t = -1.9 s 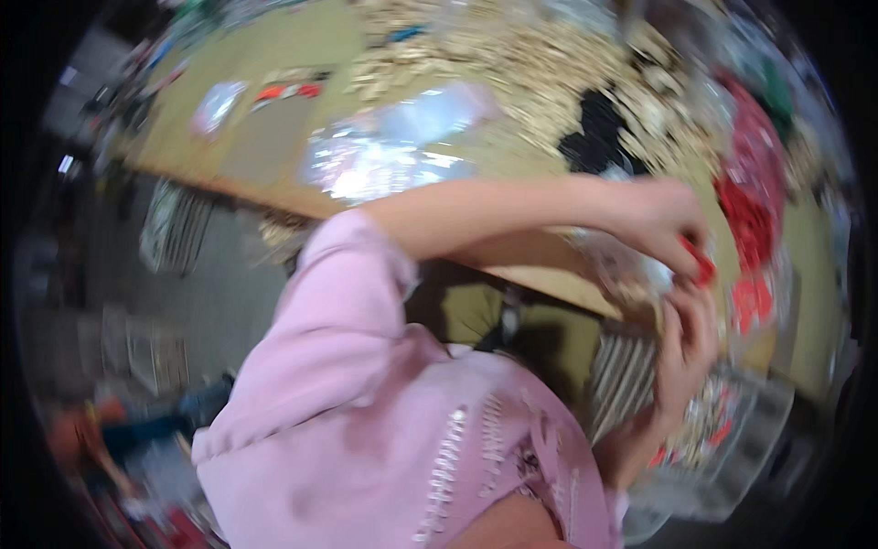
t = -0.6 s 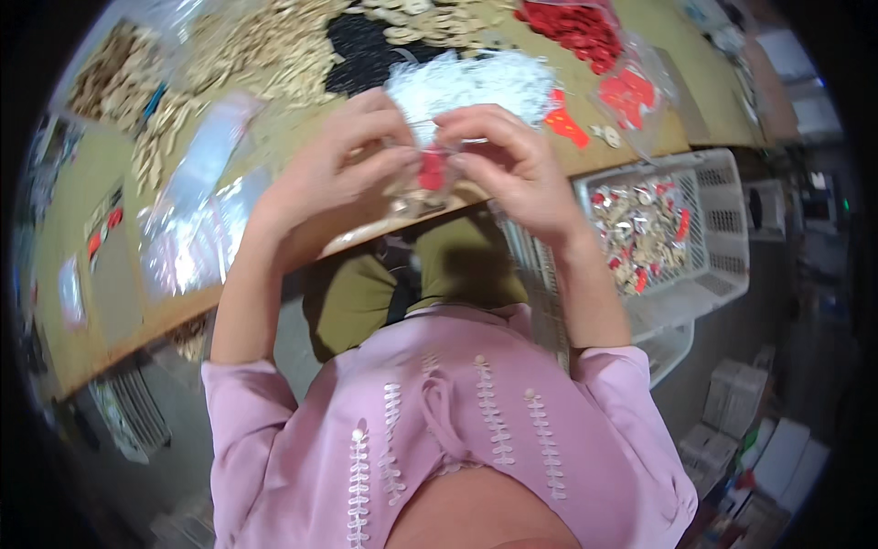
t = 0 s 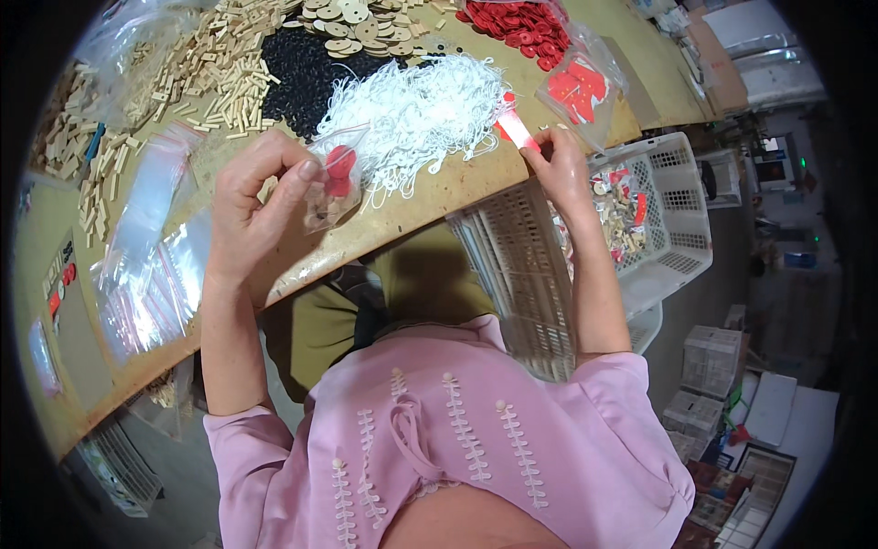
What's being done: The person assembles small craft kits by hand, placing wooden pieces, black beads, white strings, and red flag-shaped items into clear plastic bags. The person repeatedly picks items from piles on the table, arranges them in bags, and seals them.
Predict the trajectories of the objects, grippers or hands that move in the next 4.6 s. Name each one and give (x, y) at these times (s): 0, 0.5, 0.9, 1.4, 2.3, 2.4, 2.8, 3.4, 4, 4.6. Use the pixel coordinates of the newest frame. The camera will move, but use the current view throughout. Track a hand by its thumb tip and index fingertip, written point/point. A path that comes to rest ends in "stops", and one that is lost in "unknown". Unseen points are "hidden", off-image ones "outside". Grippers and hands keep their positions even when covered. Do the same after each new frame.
clear zip bag with kit parts: (333, 181) (341, 181) (344, 183) (348, 185) (348, 184) (349, 178) (348, 178) (347, 200) (336, 212) (348, 186)
red flag strip with yellow stars: (516, 130) (516, 130) (517, 127) (526, 126) (548, 114) (554, 101) (374, 126) (337, 207) (327, 215) (331, 191)
left hand: (310, 167)/(308, 180) (321, 177)/(315, 185) (326, 182)/(321, 187) (334, 188)/(329, 189) (338, 193)/(334, 192) (342, 195)/(338, 191) (341, 187)/(337, 181) (347, 180)/(333, 170) (342, 177)/(329, 170) (338, 175)/(326, 169)
right hand: (527, 149)/(538, 147) (547, 133)/(545, 140) (522, 146)/(543, 147) (534, 146)/(548, 145) (566, 123)/(562, 120) (572, 116)/(568, 110) (464, 89)/(446, 79) (373, 152)/(364, 142) (371, 157)/(364, 158) (366, 145)/(366, 149)

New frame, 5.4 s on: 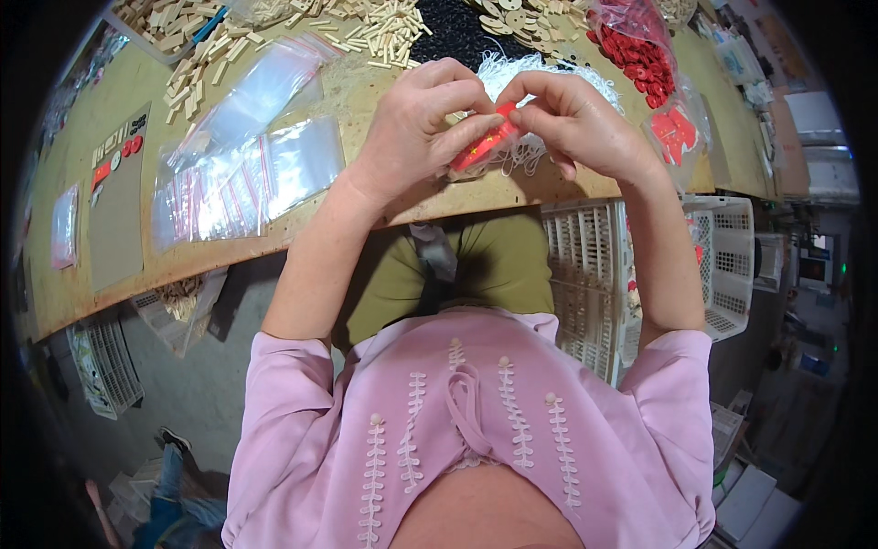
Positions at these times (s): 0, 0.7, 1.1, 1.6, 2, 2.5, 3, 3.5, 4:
clear zip bag with kit parts: (483, 145) (479, 135) (469, 143) (443, 150) (491, 245) (536, 231) (526, 231) (474, 243) (452, 243)
red round discs: hidden (485, 147) (487, 155) (492, 198) (496, 241) hidden hidden hidden hidden
red flag strip with yellow stars: (484, 139) (486, 121) (478, 135) (449, 152) (486, 248) (532, 235) (520, 233) hidden hidden
white string: hidden hidden hidden hidden hidden hidden (493, 183) (474, 222) (444, 228)
left hand: (492, 124)/(482, 114) (482, 175)/(438, 68) (439, 181)/(427, 113) (438, 170)/(411, 103) (444, 228)/(454, 198) (549, 172)/(543, 166) (467, 201)/(467, 194) (453, 255)/(468, 240) (457, 268)/(455, 239)
right hand: (515, 114)/(503, 118) (510, 102)/(501, 113) (503, 126)/(498, 133) (482, 140)/(474, 144) (537, 233)/(530, 221) (551, 256)/(552, 248) (539, 256)/(539, 246) (492, 250)/(483, 240) (472, 258)/(468, 249)

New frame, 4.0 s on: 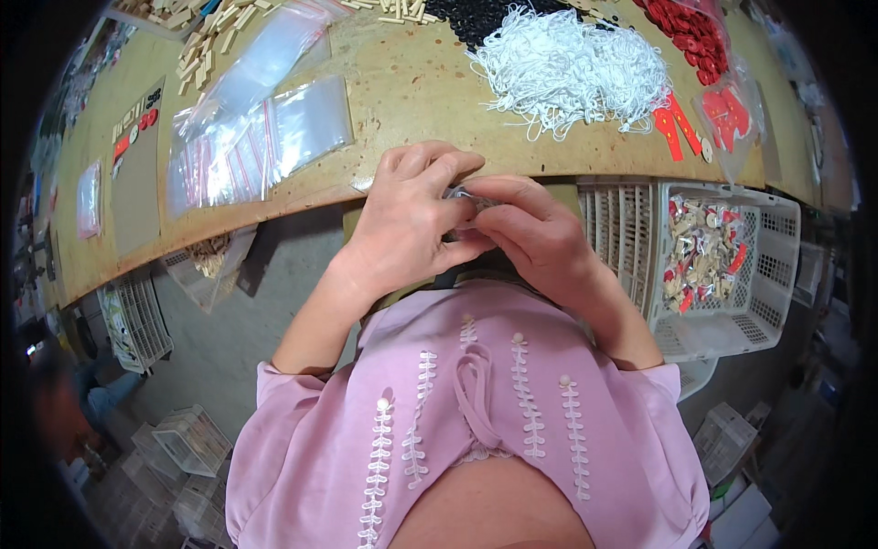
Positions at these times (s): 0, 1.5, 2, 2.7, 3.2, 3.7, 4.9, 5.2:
clear zip bag with kit parts: (466, 213) (474, 218) (479, 204) (534, 213) (721, 260) hidden hidden hidden
clear zip bag: hidden hidden hidden hidden hidden (313, 108) (474, 137) (459, 164)
empty clear zip bag: hidden hidden hidden hidden hidden (331, 113) (431, 95) (431, 95)
left hand: (472, 240)/(470, 208) (455, 175)/(471, 177) (443, 161)/(456, 165) (493, 235)/(488, 232) (284, 140)/(255, 153) (304, 115)/(300, 129) (418, 171)/(447, 116) (451, 178)/(448, 155)
right hand: (488, 230)/(483, 220) (502, 214)/(497, 202) (523, 185)/(518, 173) (580, 207)/(570, 202) (752, 252)/(762, 244) (460, 178)/(436, 147) (463, 149)/(446, 159) (460, 153)/(451, 164)

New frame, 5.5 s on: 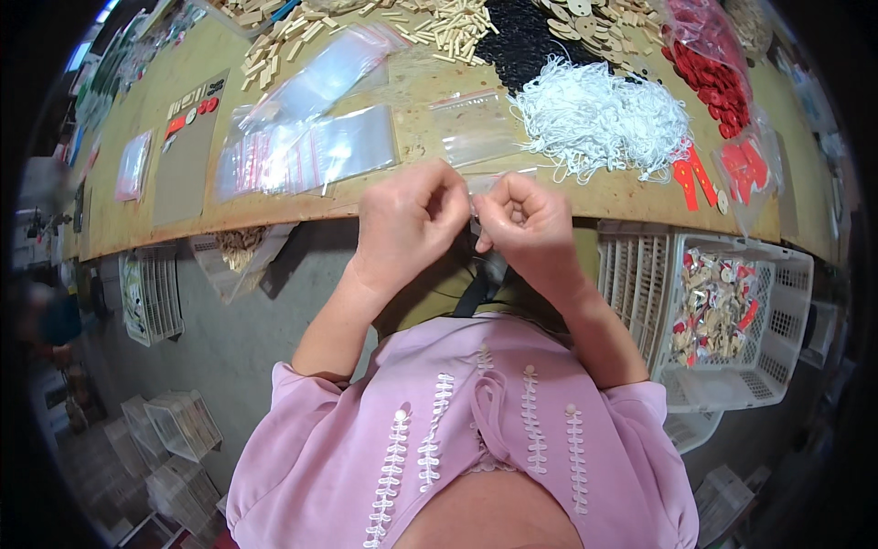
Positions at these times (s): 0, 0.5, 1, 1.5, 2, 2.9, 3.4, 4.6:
clear zip bag: (476, 206) (458, 213) (389, 152) (394, 88) (419, 59) (421, 76) (417, 80) (415, 87)
small wooden blocks: hidden hidden hidden (323, 50) (429, 91) (422, 91) (426, 97) hidden
short wooden sticks: hidden hidden hidden hidden hidden (419, 46) (420, 81) hidden
left hand: (456, 186)/(452, 189) (449, 224)/(438, 219) (266, 85)/(256, 87) (317, 69)/(310, 44) (355, 6)/outside (410, 63)/(403, 61) (335, 20)/(338, 15) (393, 24)/(401, 10)
right hand: (473, 205)/(479, 217) (482, 189)/(482, 178) (424, 135)/(405, 121) (440, 98)/(427, 86) (448, 77)/(440, 63) (446, 86)/(438, 71) (446, 96)/(432, 86) (442, 96)/(434, 87)

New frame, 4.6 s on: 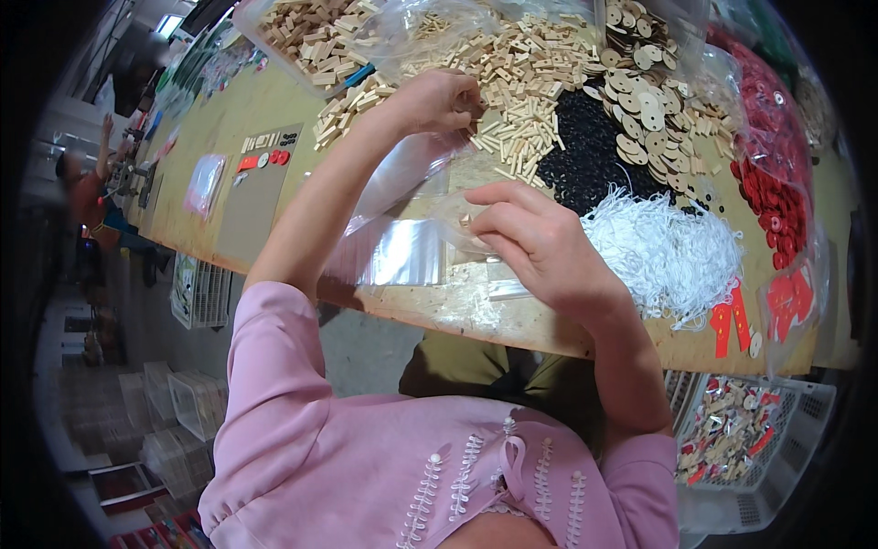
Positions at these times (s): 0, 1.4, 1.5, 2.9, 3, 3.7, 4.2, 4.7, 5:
clear zip bag: (464, 224) (461, 233) (461, 232) (492, 216) (490, 216) (472, 326) (566, 361) (580, 359) (574, 356)
small wooden blocks: hidden hidden hidden hidden hidden (486, 333) (570, 370) (584, 365) (578, 363)
thin wooden dowels: hidden (471, 126) (472, 125) (511, 163) (508, 171) hidden hidden hidden hidden
handful of black beads: hidden hidden hidden hidden hidden hidden (574, 139) (568, 137) (572, 169)
left hand: (463, 113)/(473, 99) (466, 122)/(477, 116) (465, 124)/(477, 117) (499, 167)/(499, 158) (494, 168)/(499, 156) (576, 139)/(578, 108) (580, 145)/(594, 135) (545, 110)/(585, 118) (545, 138)/(591, 137)
right hand: (488, 238)/(482, 226) (483, 238)/(477, 227) (482, 239)/(477, 227) (515, 198)/(516, 188) (514, 201)/(514, 191) (510, 316)/(505, 310) (598, 364)/(598, 358) (619, 358)/(620, 353) (613, 357)/(612, 351)

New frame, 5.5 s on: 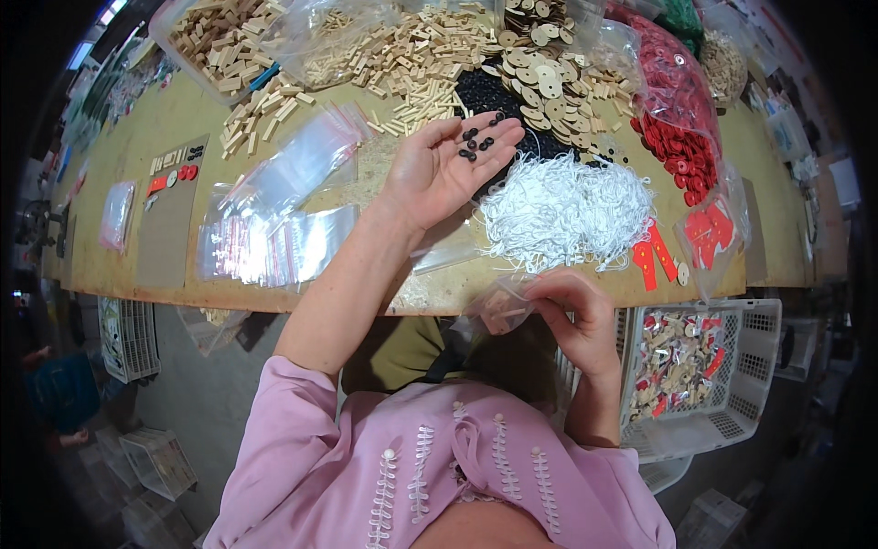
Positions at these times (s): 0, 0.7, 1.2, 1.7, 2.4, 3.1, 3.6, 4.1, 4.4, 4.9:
clear zip bag: (498, 307) (503, 312) (509, 322) (521, 267) (502, 263) (585, 289) (586, 275) (638, 262) (620, 237) (617, 244)
small wooden blocks: (502, 313) (507, 317) (515, 325) hidden hidden hidden hidden hidden hidden hidden
handful of black beads: (476, 143) (469, 143) (486, 147) (485, 171) (544, 233) (591, 290) (597, 291) (636, 276) (621, 252) (619, 261)
round wooden disc with holes: hidden hidden hidden hidden hidden (525, 116) (619, 258) (632, 271) (619, 242) (618, 246)
plastic supply bag of wooden pieces: (613, 52) (613, 52) (613, 52) (613, 52) (613, 52) (613, 52) (613, 52) (613, 52) (626, 59) (599, 71)
left hand: (454, 119)/(493, 113) (461, 122)/(493, 115) (474, 132)/(516, 124) (453, 128)/(506, 134) (448, 177)/(528, 197) (526, 111)/(521, 101) (611, 244)/(617, 229) (566, 85)/(564, 82) (627, 44)/(621, 22) (616, 44)/(602, 40)
right hand: (537, 302)/(533, 292) (541, 310)/(538, 303) (551, 324)/(549, 317) (542, 294)/(542, 280) (491, 287)/(494, 270) (605, 308)/(609, 303) (616, 294)/(615, 287) (659, 249)/(660, 242) (638, 225)/(638, 220) (630, 235)/(631, 229)

